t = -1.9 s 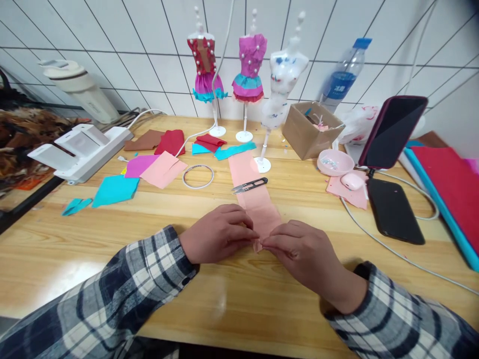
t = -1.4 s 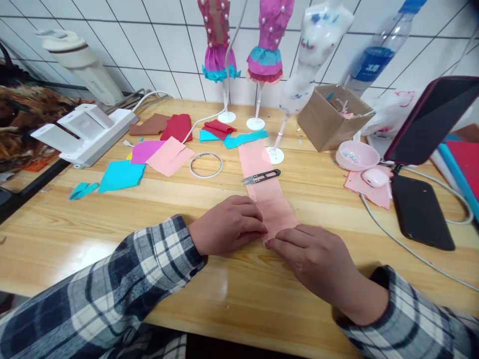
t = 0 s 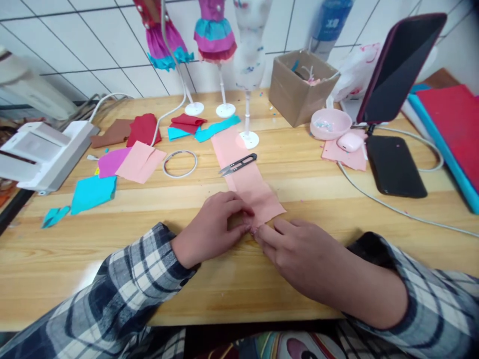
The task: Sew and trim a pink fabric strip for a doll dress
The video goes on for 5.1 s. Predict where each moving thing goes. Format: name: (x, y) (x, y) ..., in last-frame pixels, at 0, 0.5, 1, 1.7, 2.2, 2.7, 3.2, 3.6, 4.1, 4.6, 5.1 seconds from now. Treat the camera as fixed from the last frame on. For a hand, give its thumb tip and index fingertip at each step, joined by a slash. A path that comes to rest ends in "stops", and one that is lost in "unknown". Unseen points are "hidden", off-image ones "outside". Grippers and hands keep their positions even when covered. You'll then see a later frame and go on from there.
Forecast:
long pink fabric strip: (244, 177) (248, 178) (249, 178) (246, 177) (245, 191) (239, 188) (234, 184) (235, 177) (235, 173) (236, 173) (238, 171)
black thread snips: (239, 165) (239, 165) (239, 165) (239, 165) (233, 171) (279, 160) (294, 167) stops
left hand: (250, 226)/(253, 217) (251, 223)/(254, 213) (250, 224)/(254, 213) (249, 220)/(249, 208) (243, 225)/(248, 212) (241, 236)/(236, 220) (247, 259)/(236, 231) (243, 238)/(241, 234) (239, 229)/(239, 229) (232, 220)/(244, 206) (244, 226)/(245, 222)
right hand: (270, 253)/(260, 243) (271, 259)/(257, 239) (278, 248)/(265, 237) (275, 236)/(254, 224) (246, 170)/(236, 165) (288, 160)/(279, 160) (260, 223)/(256, 217) (255, 228)/(251, 232) (252, 243)/(246, 225) (256, 212)/(240, 213) (257, 211)/(248, 200)

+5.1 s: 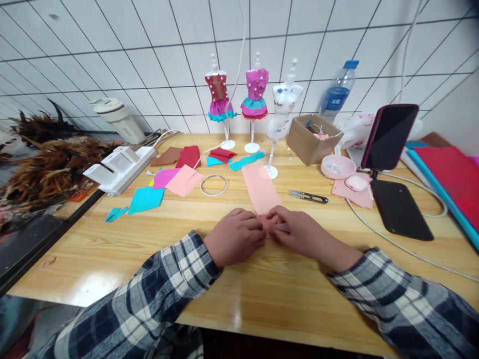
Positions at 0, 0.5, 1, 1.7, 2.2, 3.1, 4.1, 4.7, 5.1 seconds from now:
left hand: (264, 241)/(265, 239) (263, 235)/(265, 237) (269, 244)/(272, 223) (264, 237)/(264, 236) (261, 235)/(258, 239) (262, 232)/(264, 215) (263, 231)/(261, 227) stops
right hand: (275, 230)/(268, 220) (283, 233)/(277, 220) (277, 231)/(263, 226) (277, 224)/(265, 211) (281, 222)/(271, 204) (278, 225)/(268, 222) (274, 218)/(266, 208) (289, 207)/(286, 199) (268, 251)/(261, 217)

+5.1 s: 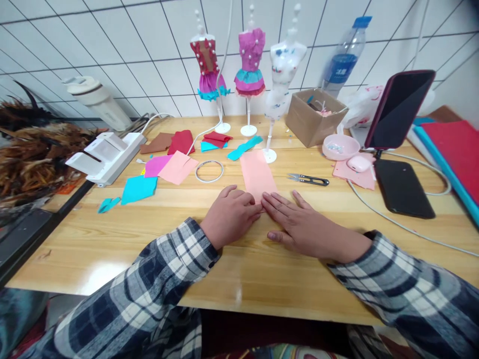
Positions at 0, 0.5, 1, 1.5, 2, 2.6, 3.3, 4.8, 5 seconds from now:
long pink fabric strip: (258, 178) (261, 179) (265, 182) (272, 183) (271, 184) (271, 184) (274, 180) stops
left hand: (260, 214)/(261, 212) (256, 209)/(261, 208) (257, 208)/(260, 190) (260, 199)/(262, 184) (264, 225)/(270, 207) (263, 214)/(266, 207) (260, 194)/(264, 182) (267, 220)/(273, 199) (263, 212)/(272, 200)
right hand: (267, 235)/(259, 202) (278, 208)/(266, 196) (277, 205)/(268, 187) (274, 201)/(268, 185) (277, 201)/(269, 187) (280, 209)/(279, 207) (276, 202)/(269, 190) (280, 195)/(274, 188) (292, 195)/(280, 185)

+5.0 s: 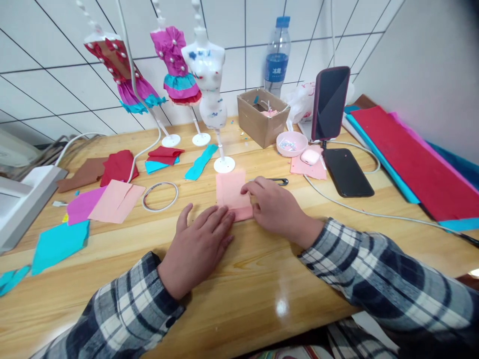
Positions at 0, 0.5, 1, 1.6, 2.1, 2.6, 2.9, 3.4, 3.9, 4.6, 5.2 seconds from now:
long pink fabric strip: (234, 194) (228, 195) (224, 201) (226, 201) (227, 203) (229, 204) (228, 205) (228, 202) (230, 204) (228, 202) (224, 204)
left hand: (230, 234)/(237, 217) (218, 221)/(230, 213) (220, 226)/(227, 217) (215, 221)/(227, 212) (215, 220)/(214, 210) (216, 213)/(214, 202) (220, 216)/(217, 199) (224, 232)/(228, 217) (227, 232)/(233, 218) (231, 237)/(230, 217) (219, 228)/(224, 210)
right hand: (256, 205)/(243, 197) (242, 228)/(237, 217) (239, 224)/(232, 220) (240, 216)/(230, 218) (239, 215)/(230, 206) (239, 210)/(233, 201) (242, 209)/(236, 204) (242, 209)/(233, 202) (253, 209)/(238, 202) (243, 224)/(235, 222) (237, 212)/(226, 214)

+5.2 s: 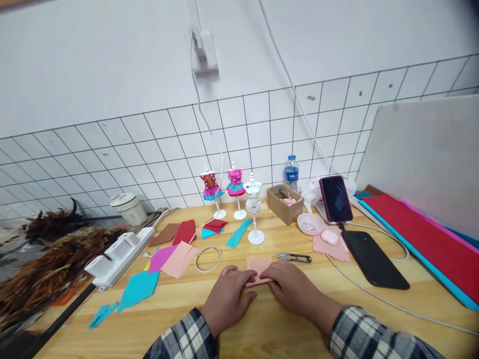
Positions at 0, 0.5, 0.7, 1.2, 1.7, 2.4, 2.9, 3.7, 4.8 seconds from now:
long pink fabric strip: (259, 270) (259, 271) (258, 272) (261, 273) (263, 277) (264, 278) (270, 276) (265, 276) (263, 276)
left hand: (254, 293)/(258, 276) (247, 286)/(254, 281) (246, 285)/(251, 284) (247, 285)/(254, 284) (247, 292)/(256, 289) (255, 283)/(255, 266) (260, 290)/(264, 287) (257, 279)/(259, 269) (253, 277)/(255, 274)
right hand: (269, 280)/(259, 281) (268, 281)/(261, 284) (268, 282)/(261, 283) (269, 282)/(264, 284) (275, 290)/(267, 287) (272, 276)/(266, 269) (285, 274)/(275, 260) (274, 280)/(266, 270) (269, 275)/(267, 275)

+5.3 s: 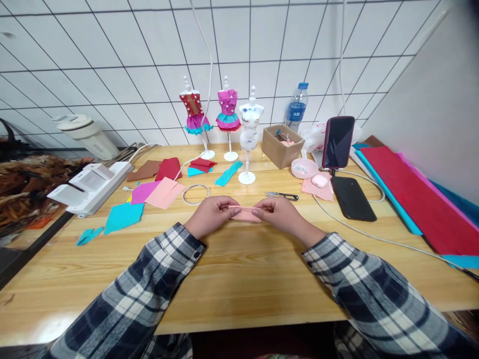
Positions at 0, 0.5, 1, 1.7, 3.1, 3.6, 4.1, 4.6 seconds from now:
long pink fabric strip: (245, 213) (242, 215) (238, 202) (238, 205) (223, 202) (226, 202) stops
black thread snips: (284, 195) (284, 195) (284, 195) (284, 195) (241, 221) stops
left hand: (241, 210)/(239, 210) (237, 209)/(234, 205) (246, 205)/(249, 207) (248, 209)/(249, 211) (233, 204)/(231, 208) (235, 205)/(234, 208) stops
right hand: (253, 211)/(251, 213) (252, 216)/(254, 216) (247, 209)/(251, 210) (245, 214)/(254, 214) (242, 220)/(243, 233) (239, 224)/(241, 233) stops

